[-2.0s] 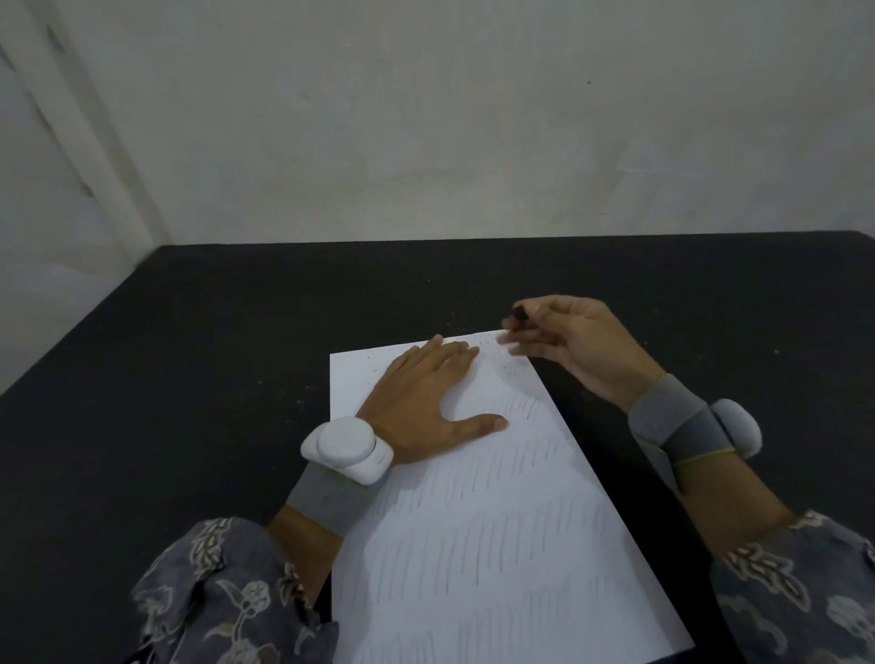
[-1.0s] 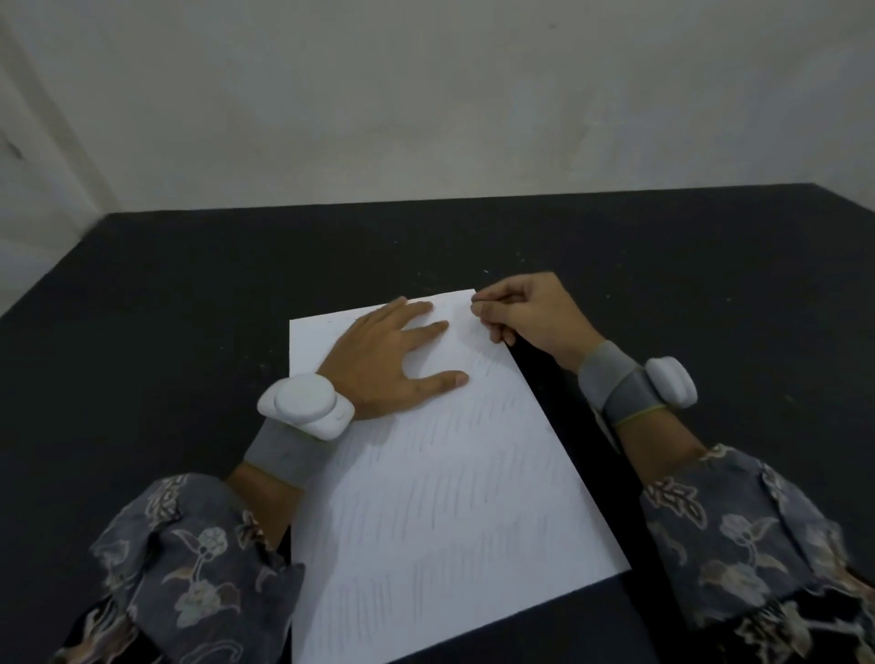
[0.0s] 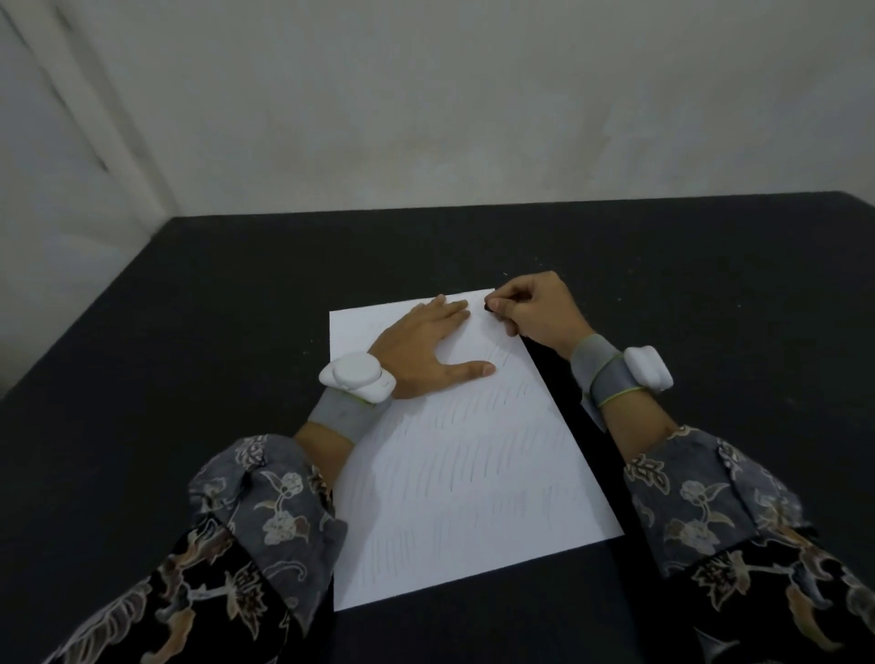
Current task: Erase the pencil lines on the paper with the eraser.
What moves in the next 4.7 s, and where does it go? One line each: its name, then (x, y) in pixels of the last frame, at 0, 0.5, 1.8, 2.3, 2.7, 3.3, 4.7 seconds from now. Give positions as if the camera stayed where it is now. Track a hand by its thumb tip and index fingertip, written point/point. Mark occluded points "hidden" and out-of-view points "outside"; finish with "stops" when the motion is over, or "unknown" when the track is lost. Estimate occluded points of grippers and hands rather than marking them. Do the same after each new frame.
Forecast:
right hand: (494, 302)/(487, 307) (485, 309)/(479, 307) (502, 291)/(495, 290) (491, 308)/(486, 306) stops

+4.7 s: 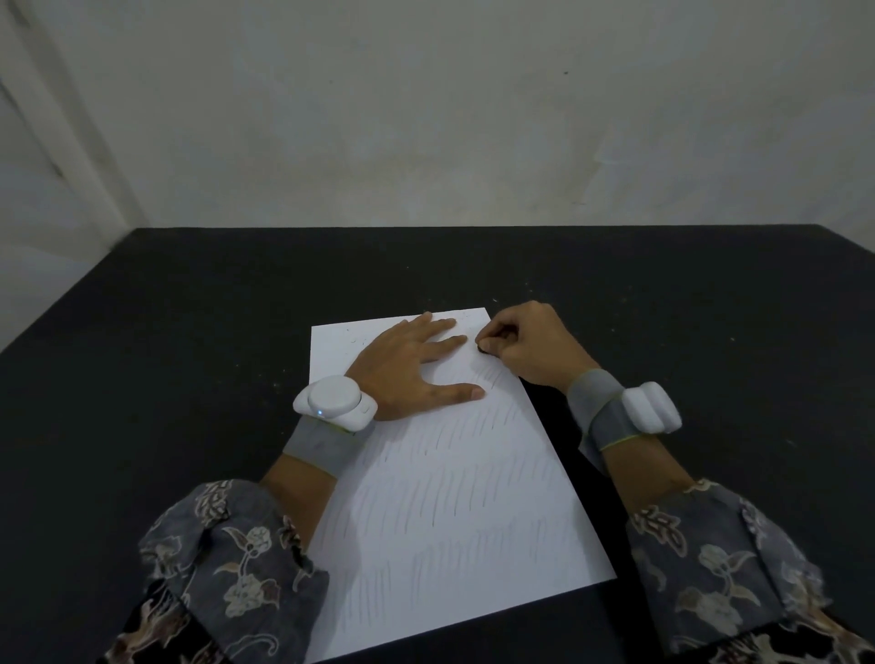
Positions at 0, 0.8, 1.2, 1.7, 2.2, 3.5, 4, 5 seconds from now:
small black eraser: (481, 349) (489, 346) (488, 340) (476, 310) (458, 334) (374, 395) (381, 390) (381, 387)
white paper sheet with pencil lines: (428, 452) (428, 452) (428, 452) (428, 452) (442, 438) (476, 462) stops
left hand: (478, 388)/(466, 330) (480, 387)/(466, 329) (479, 384)/(466, 324) (444, 324)/(431, 330) (389, 343)/(379, 337) (403, 445)/(400, 352) stops
right hand: (487, 339)/(478, 338) (494, 337)/(485, 335) (494, 332)/(485, 330) (483, 307)/(466, 311) (461, 329)/(447, 337) (368, 385)/(362, 380) (375, 382)/(371, 378) (376, 378)/(370, 369)

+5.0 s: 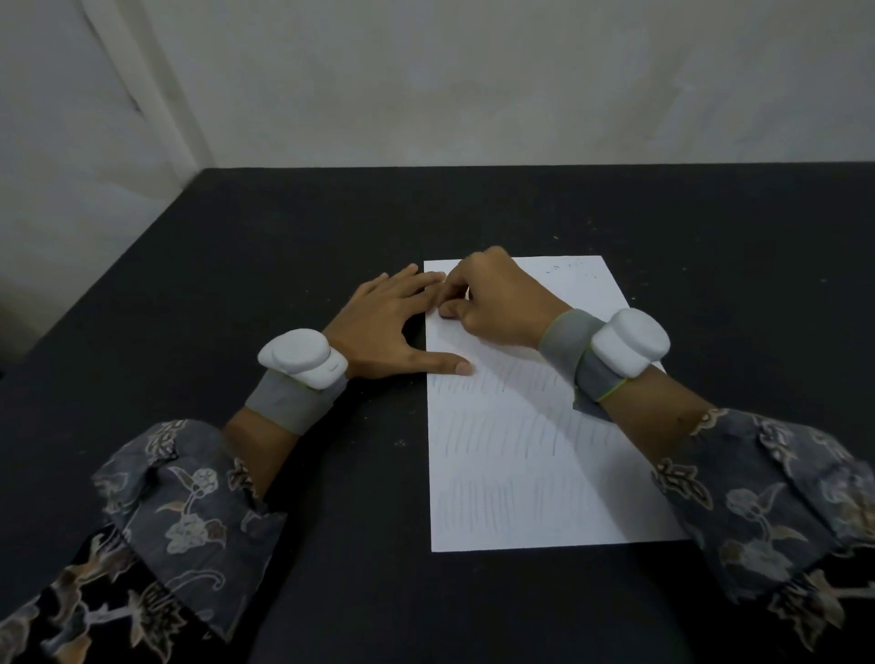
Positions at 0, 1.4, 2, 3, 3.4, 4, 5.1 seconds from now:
small black eraser: (443, 315) (435, 345) (454, 314) (441, 345) (443, 342) (449, 314) (445, 304)
right hand: (439, 305)/(432, 297) (430, 331)/(419, 325) (450, 302)/(445, 302) (437, 332)/(431, 330) (438, 330)/(429, 325) (447, 303)/(442, 302) (442, 294)/(443, 292)

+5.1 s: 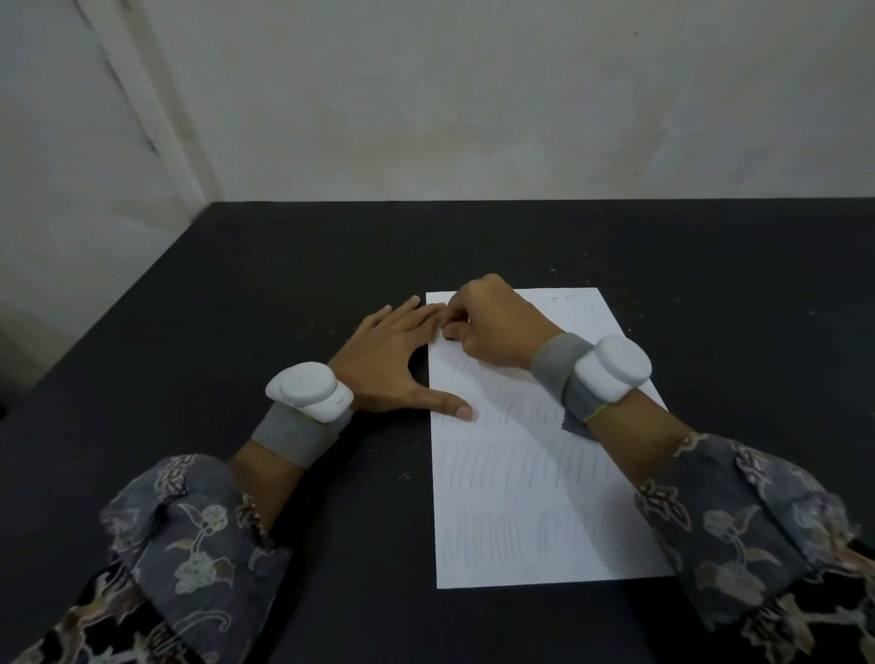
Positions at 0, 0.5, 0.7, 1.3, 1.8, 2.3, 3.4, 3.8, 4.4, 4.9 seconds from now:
small black eraser: (447, 335) (454, 347) (445, 375) (457, 366) (453, 388) (461, 365) (457, 379) (452, 355) (501, 298) (492, 331)
white paper sheet with pencil lines: (541, 416) (541, 416) (541, 416) (541, 416) (541, 416) (541, 416) (541, 416) (541, 416) (541, 416) (539, 445)
left hand: (470, 407)/(457, 304) (469, 406)/(452, 306) (470, 406)/(452, 308) (471, 406)/(450, 305) (472, 407)/(450, 303) (470, 406)/(449, 303) (471, 406)/(448, 303) (471, 413)/(451, 303) (473, 411)/(450, 302) (497, 426)/(475, 311)
right hand: (444, 326)/(445, 324) (454, 334)/(447, 336) (442, 361)/(433, 356) (455, 350)/(446, 349) (449, 376)/(442, 378) (457, 352)/(446, 347) (456, 366)/(447, 362) (455, 350)/(441, 360) (506, 295)/(490, 301) (499, 327)/(483, 333)

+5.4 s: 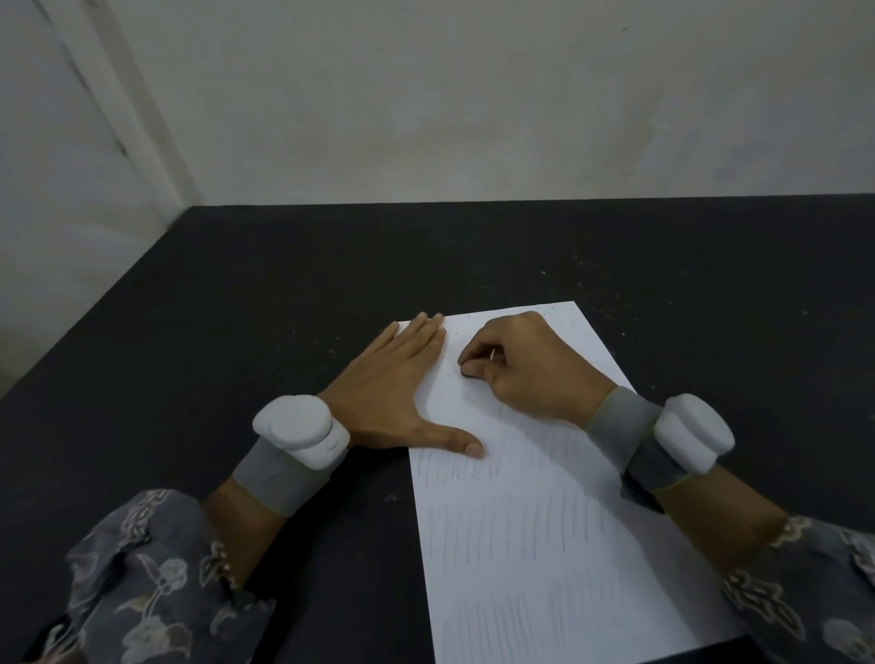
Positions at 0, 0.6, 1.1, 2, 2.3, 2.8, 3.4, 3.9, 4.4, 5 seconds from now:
small black eraser: (465, 374) (468, 363) (458, 402) (477, 368) (474, 371) (464, 400) (474, 381) (470, 381) (466, 362) (471, 347)
left hand: (480, 446)/(448, 320) (479, 438)/(454, 324) (477, 439)/(467, 327) (480, 444)/(466, 325) (481, 437)/(465, 323) (479, 440)/(464, 324) (481, 440)/(465, 326) (481, 435)/(463, 326) (471, 405)/(457, 312) (474, 407)/(458, 310)
right hand: (465, 361)/(455, 360) (468, 355)/(463, 354) (456, 391)/(449, 395) (482, 360)/(473, 363) (475, 360)/(470, 364) (465, 390)/(463, 397) (475, 369)/(472, 376) (466, 370)/(462, 373) (463, 350)/(458, 353) (471, 336)/(463, 338)

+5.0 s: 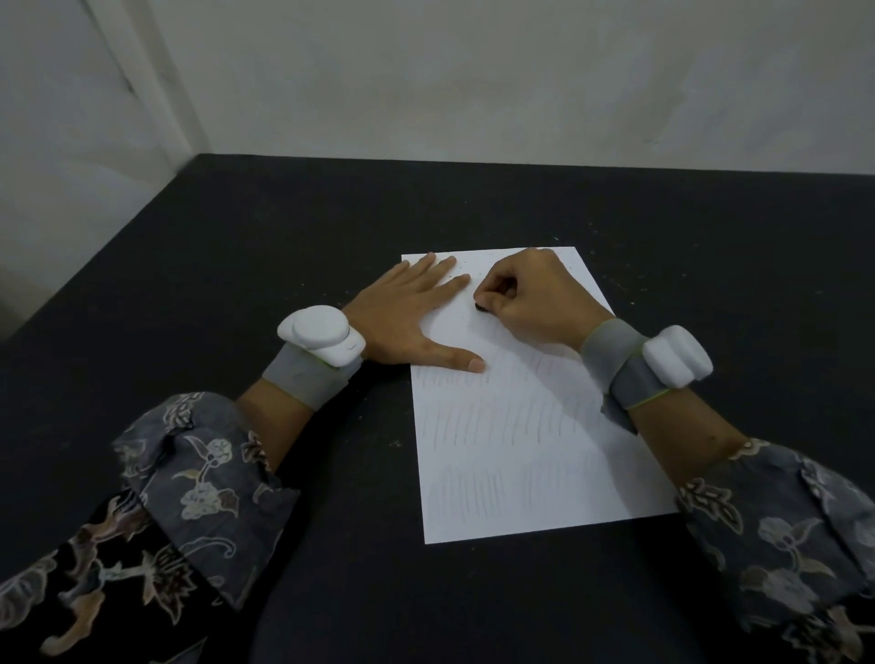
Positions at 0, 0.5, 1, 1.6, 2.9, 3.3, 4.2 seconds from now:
small black eraser: (480, 307) (469, 335) (485, 303) (479, 326) (481, 332) (485, 334) (500, 296)
right hand: (481, 295)/(472, 297) (472, 323)/(463, 328) (487, 294)/(478, 297) (485, 312)/(476, 318) (485, 318)/(475, 322) (487, 321)/(479, 325) (514, 283)/(503, 290)

